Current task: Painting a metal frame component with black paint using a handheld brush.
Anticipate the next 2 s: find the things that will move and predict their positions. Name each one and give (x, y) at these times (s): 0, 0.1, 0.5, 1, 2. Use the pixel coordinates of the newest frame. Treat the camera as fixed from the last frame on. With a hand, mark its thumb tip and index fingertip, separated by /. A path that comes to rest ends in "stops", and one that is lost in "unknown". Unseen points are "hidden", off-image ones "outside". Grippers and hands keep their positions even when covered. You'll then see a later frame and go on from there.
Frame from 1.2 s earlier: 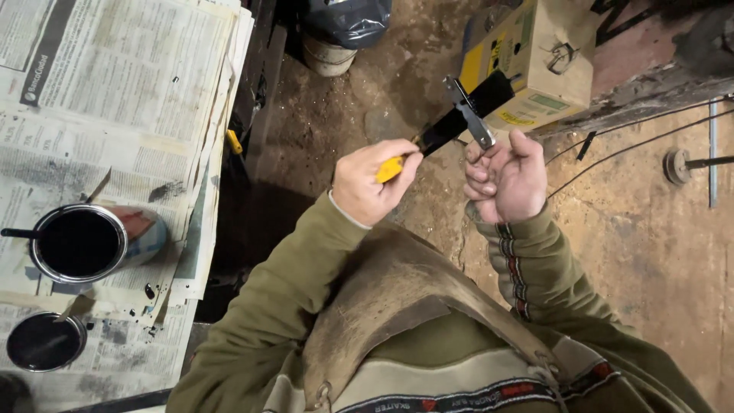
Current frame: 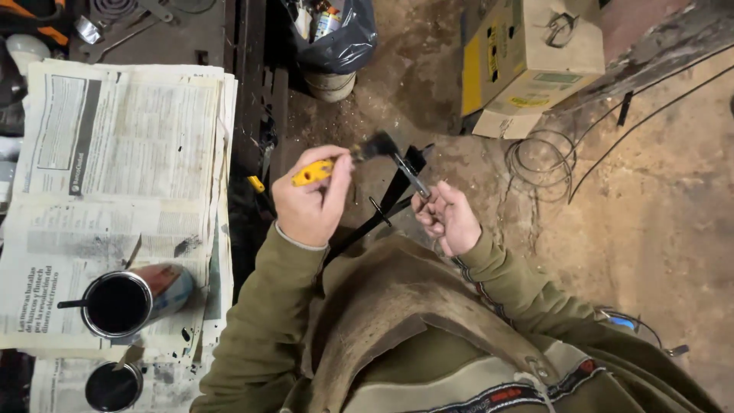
yellow-handled paintbrush: (347, 158) (337, 162) (333, 163) (311, 196) (336, 207)
black metal frame component: (403, 180) (404, 181) (401, 184) (396, 188) (377, 194)
left hand: (346, 165)/(344, 155) (341, 164)/(340, 155) (325, 168)/(324, 160) (304, 198)/(304, 191) (386, 218)/(363, 214)
right hand: (445, 183)/(419, 209) (443, 186)/(418, 211) (437, 192)/(414, 216) (433, 191)/(411, 214) (396, 199)/(373, 211)

